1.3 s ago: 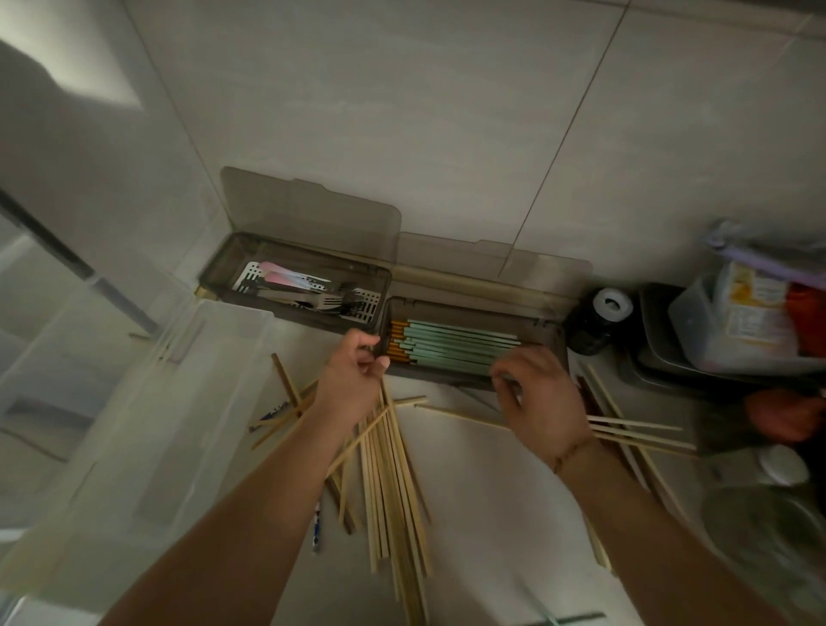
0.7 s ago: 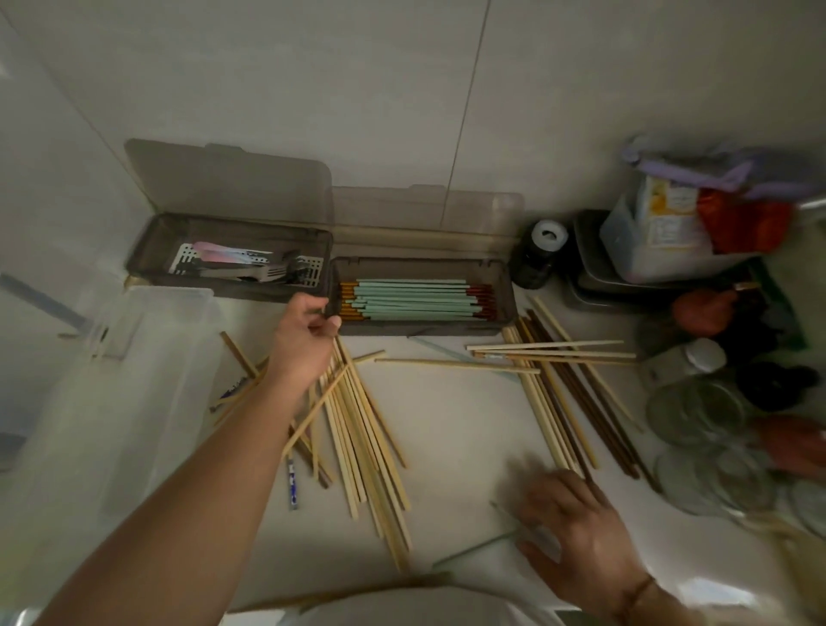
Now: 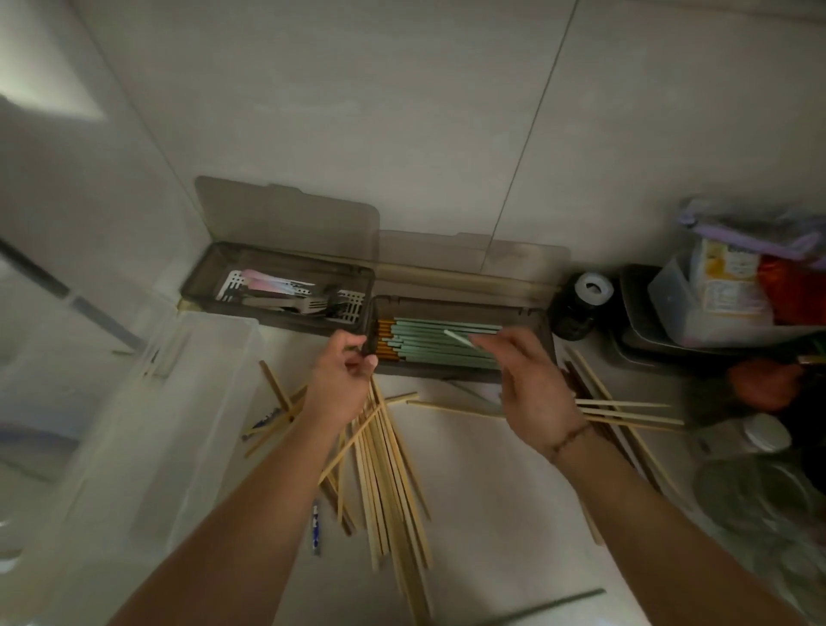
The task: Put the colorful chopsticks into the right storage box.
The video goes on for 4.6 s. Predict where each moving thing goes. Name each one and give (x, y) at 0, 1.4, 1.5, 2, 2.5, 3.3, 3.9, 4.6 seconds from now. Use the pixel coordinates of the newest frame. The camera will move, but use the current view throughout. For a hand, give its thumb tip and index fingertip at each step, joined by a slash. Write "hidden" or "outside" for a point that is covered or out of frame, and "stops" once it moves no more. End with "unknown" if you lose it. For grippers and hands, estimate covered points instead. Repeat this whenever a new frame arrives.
mint green chopstick: (542, 607) (542, 607) outside (506, 410) (448, 337) (456, 313) stops
mint green chopstick: (479, 395) (479, 395) (479, 395) (479, 395) (479, 395) (479, 395) (460, 409) (446, 334)
right hand: (507, 371)/(476, 339) outside/(532, 598) (535, 618)/(532, 599) (525, 405)/(521, 401) (459, 329)/(456, 330) (506, 412)/(500, 406) (483, 415)/(472, 398) (469, 328)/(452, 320)

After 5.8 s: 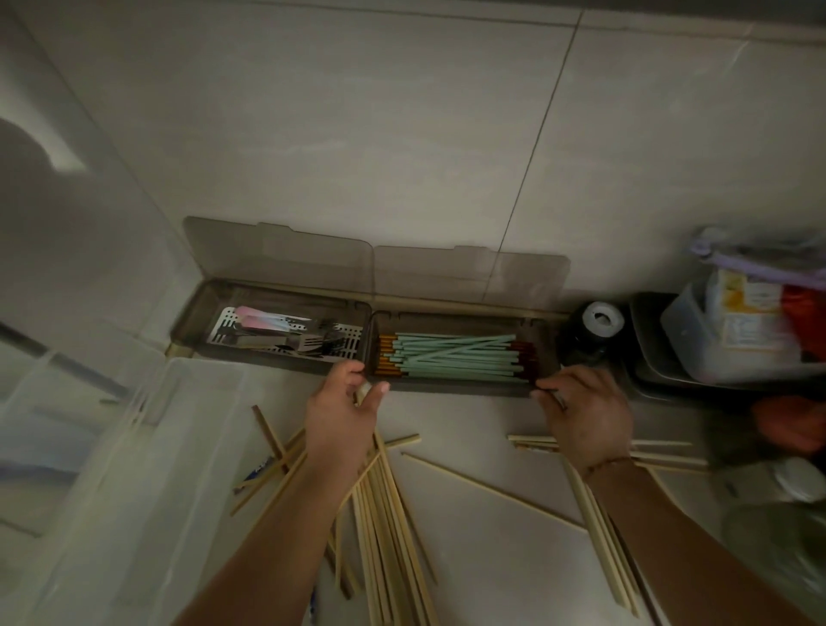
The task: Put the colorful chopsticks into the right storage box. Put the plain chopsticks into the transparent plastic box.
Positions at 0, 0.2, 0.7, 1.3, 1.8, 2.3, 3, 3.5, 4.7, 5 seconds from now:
transparent plastic box with lid: (170, 478) (170, 478) (170, 478) (170, 478) (170, 478) (170, 478) (170, 478) (170, 478) (179, 500) (173, 514)
pile of plain bamboo chopsticks: (385, 529) (385, 529) (372, 490) (412, 485) (418, 497) (399, 506) stops
pale bamboo chopstick: hidden hidden hidden hidden hidden (465, 425) (210, 467) (229, 490) stops
wooden chopstick with blue pattern: hidden hidden hidden (313, 438) (313, 438) (313, 438) (313, 438) (313, 438) (147, 521) (181, 509)
left hand: (386, 386)/(365, 366) (371, 439)/(347, 406) (358, 520)/(317, 457) (407, 548)/(372, 484) (406, 565)/(387, 501) outside/(168, 608) outside outside/(44, 592) outside outside
right hand: (539, 396)/(544, 387) (544, 391)/(547, 378) outside/(363, 548) (491, 566)/(485, 531) (500, 543)/(506, 541) (425, 482)/(424, 480) (145, 479)/(158, 444) (193, 486)/(186, 479) outside/(131, 625) (172, 581)/(171, 584)

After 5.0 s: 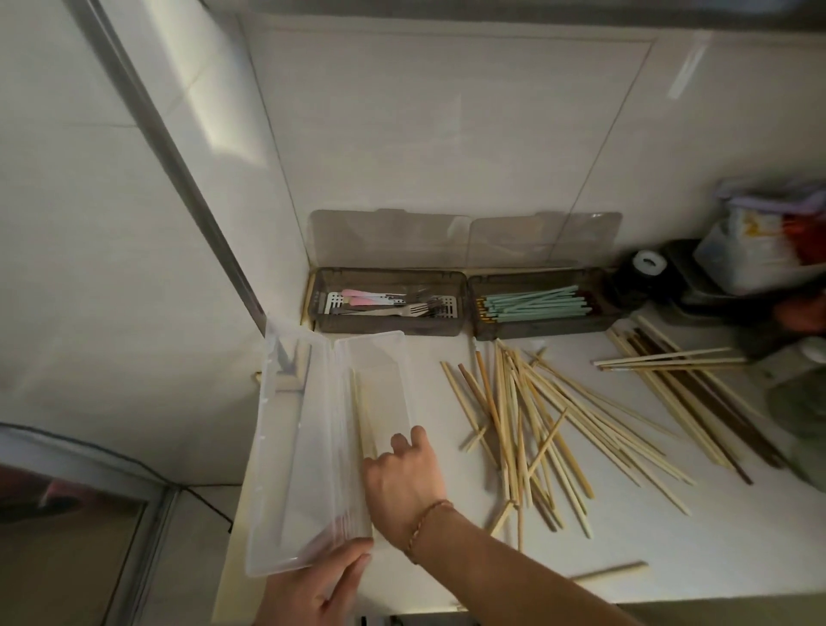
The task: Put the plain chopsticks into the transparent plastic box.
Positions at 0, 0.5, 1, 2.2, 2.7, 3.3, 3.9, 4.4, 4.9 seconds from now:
transparent plastic box with lid: (372, 436) (382, 437) (382, 435) (382, 436) (390, 432) stops
wooden chopstick with blue pattern: (370, 436) (399, 440) stops
cream bamboo chopstick: (663, 356) (663, 356) (663, 356) (613, 356) (397, 414) (385, 443) stops
tan wooden chopstick: (581, 578) (581, 578) (581, 578) (581, 578) (581, 578) (581, 578) (581, 578) (576, 553) (580, 417)
left hand: (367, 558)/(372, 546) (378, 554)/(379, 546) (378, 540)/(380, 512) (373, 534)/(385, 506) (383, 536)/(375, 491) (375, 538)/(363, 490) (382, 532)/(365, 491) stops
right hand: (387, 485)/(387, 488) (538, 434)/(525, 424) (662, 367)/(646, 355) (609, 354)/(601, 351) (394, 390)/(382, 385) (390, 410)/(369, 397) (562, 589)/(559, 573) (628, 573)/(613, 561) (617, 419)/(612, 437)

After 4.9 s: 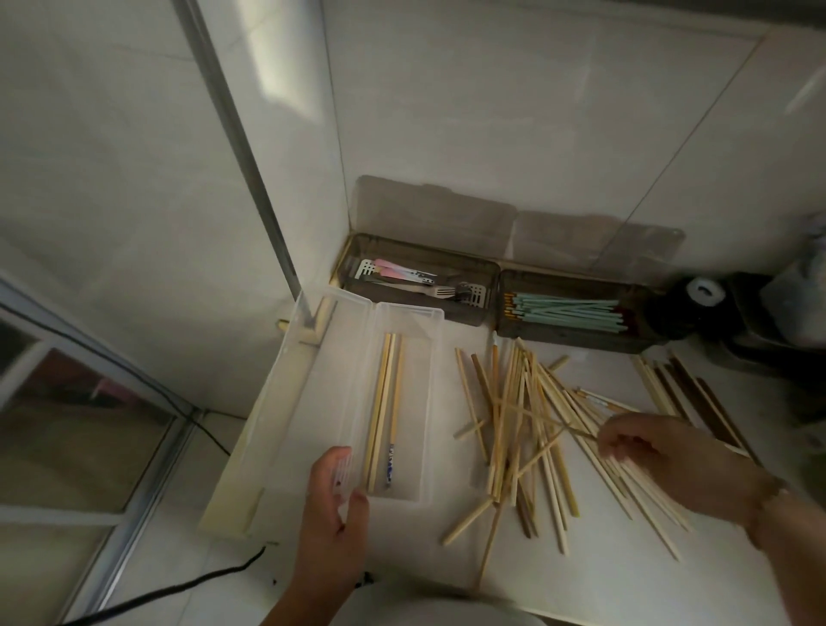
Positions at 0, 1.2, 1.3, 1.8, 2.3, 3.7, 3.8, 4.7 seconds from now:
tan wooden chopstick: (581, 432) (393, 413) (393, 413) (393, 413) (393, 413) (393, 413) (393, 413) hidden
light wooden chopstick: (497, 516) (497, 516) (497, 516) (497, 507) (457, 418) (433, 413) stops
pale bamboo chopstick: (652, 418) (652, 418) (652, 418) (652, 418) (652, 418) (664, 419) (665, 419) (442, 365)
right hand: (619, 443)/(607, 460) (437, 382)/(429, 381) (481, 413)/(471, 408) (485, 525)/(484, 516) (443, 441)/(442, 451) (650, 407)/(640, 408) (647, 415)/(641, 414) (444, 341)/(434, 322)

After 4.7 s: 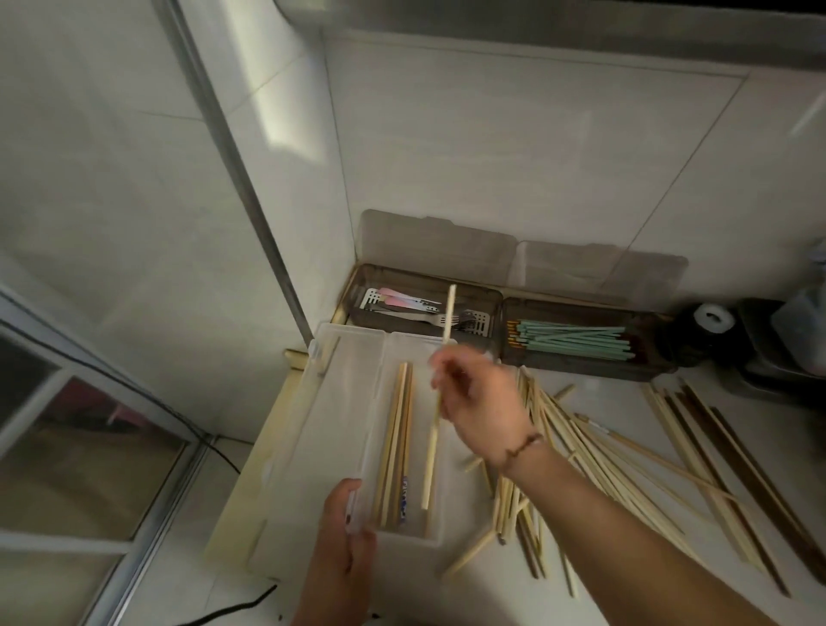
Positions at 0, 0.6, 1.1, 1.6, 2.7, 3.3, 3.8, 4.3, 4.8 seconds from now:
pale bamboo chopstick: (439, 398) (396, 437) (396, 446) (396, 446) hidden hidden hidden hidden hidden
orange-brown chopstick with silver band: (499, 421) (499, 421) (499, 421) (502, 439) (408, 429) (403, 446) stops
right hand: (442, 373)/(431, 355) (410, 439)/(402, 419) (510, 429)/(507, 435) (493, 452)/(509, 467) (412, 461)/(415, 469) (423, 480)/(409, 473) (442, 426)/(430, 421) (506, 424)/(510, 428) (491, 450)/(506, 441)

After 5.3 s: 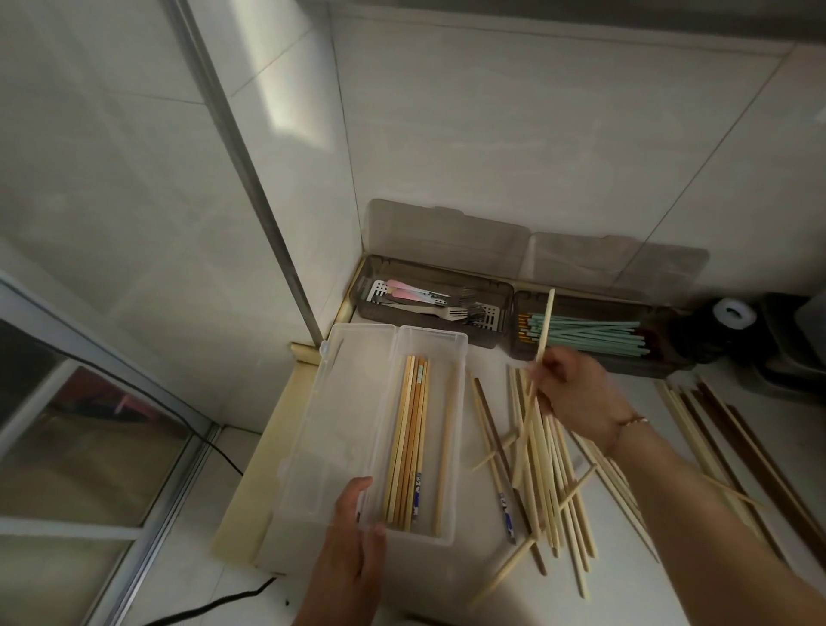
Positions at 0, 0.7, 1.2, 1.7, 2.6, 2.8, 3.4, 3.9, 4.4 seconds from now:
pale bamboo chopstick: (534, 381) (431, 416) (438, 428) (440, 446) stops
orange-brown chopstick with silver band: (690, 470) (690, 470) (690, 470) (673, 454) (444, 392) (428, 420) (453, 452) stops
light wooden chopstick: hidden (522, 428) (522, 428) (522, 428) (522, 428) (522, 428) (522, 428) (522, 428) (516, 466)
right hand: (526, 360)/(529, 376) (432, 424)/(423, 414) (415, 425)/(413, 418) (666, 446)/(662, 450) (430, 409)/(423, 403) (430, 434)/(434, 425) (444, 413)/(436, 399) (535, 566)/(516, 542) (517, 560)/(513, 561)

